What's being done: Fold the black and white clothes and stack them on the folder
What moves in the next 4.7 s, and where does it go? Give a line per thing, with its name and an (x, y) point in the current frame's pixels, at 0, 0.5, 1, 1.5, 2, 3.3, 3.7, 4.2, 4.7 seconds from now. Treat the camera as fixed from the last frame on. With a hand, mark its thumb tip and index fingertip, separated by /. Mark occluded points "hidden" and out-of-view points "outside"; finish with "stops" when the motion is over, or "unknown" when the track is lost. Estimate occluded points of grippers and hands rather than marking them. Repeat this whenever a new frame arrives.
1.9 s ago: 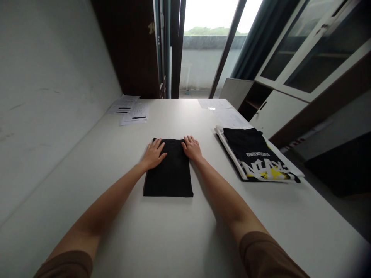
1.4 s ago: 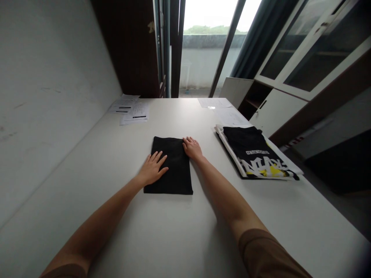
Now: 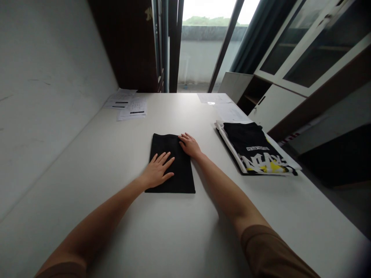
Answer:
left hand: (173, 173)/(175, 158) (178, 184)/(182, 166) (184, 203)/(195, 187) unknown
right hand: (180, 142)/(178, 136) (177, 145)/(173, 139) (175, 145)/(172, 138) (171, 151)/(165, 144) (176, 156)/(169, 149) (175, 177)/(165, 170) (175, 150)/(169, 142) (175, 185)/(171, 181) (172, 149)/(170, 146)

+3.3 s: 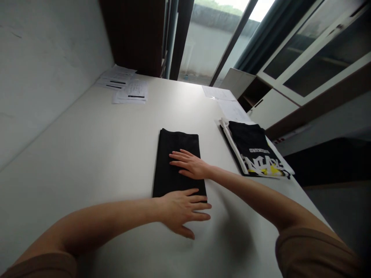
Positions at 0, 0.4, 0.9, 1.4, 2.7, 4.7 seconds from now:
left hand: (196, 239)/(211, 218) (196, 240)/(211, 219) (196, 239)/(211, 219) (195, 239)/(211, 220) (196, 238)/(210, 222) (172, 155)/(165, 138)
right hand: (179, 174)/(169, 165) (179, 145)/(173, 135) (179, 183)/(175, 178) (177, 143)/(174, 139) (163, 139)/(157, 130) (191, 156)/(190, 144)

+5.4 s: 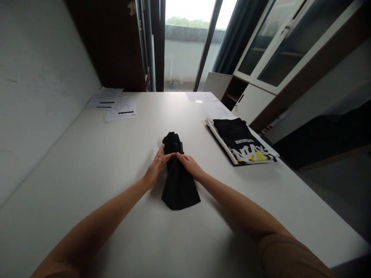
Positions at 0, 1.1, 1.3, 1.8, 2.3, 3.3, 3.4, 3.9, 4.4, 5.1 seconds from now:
folded black garment: (178, 173) (265, 128) (252, 136) (244, 142) (241, 140) (251, 141) stops
left hand: (164, 154)/(163, 145) (168, 163)/(171, 156) (167, 162)/(170, 156) (168, 162)/(171, 156) (168, 162)/(173, 158) (160, 153)/(163, 152) (164, 156)/(167, 151) (167, 157)/(168, 145) (167, 156)/(167, 141) (169, 160)/(169, 144)
right hand: (176, 155)/(173, 160) (262, 117)/(261, 120) (247, 126)/(247, 124) (253, 137)/(251, 133) (250, 132)/(251, 131) (191, 146)/(189, 138) (179, 150)/(178, 141) (174, 157)/(174, 143) (177, 154)/(176, 141) (177, 156)/(175, 144)

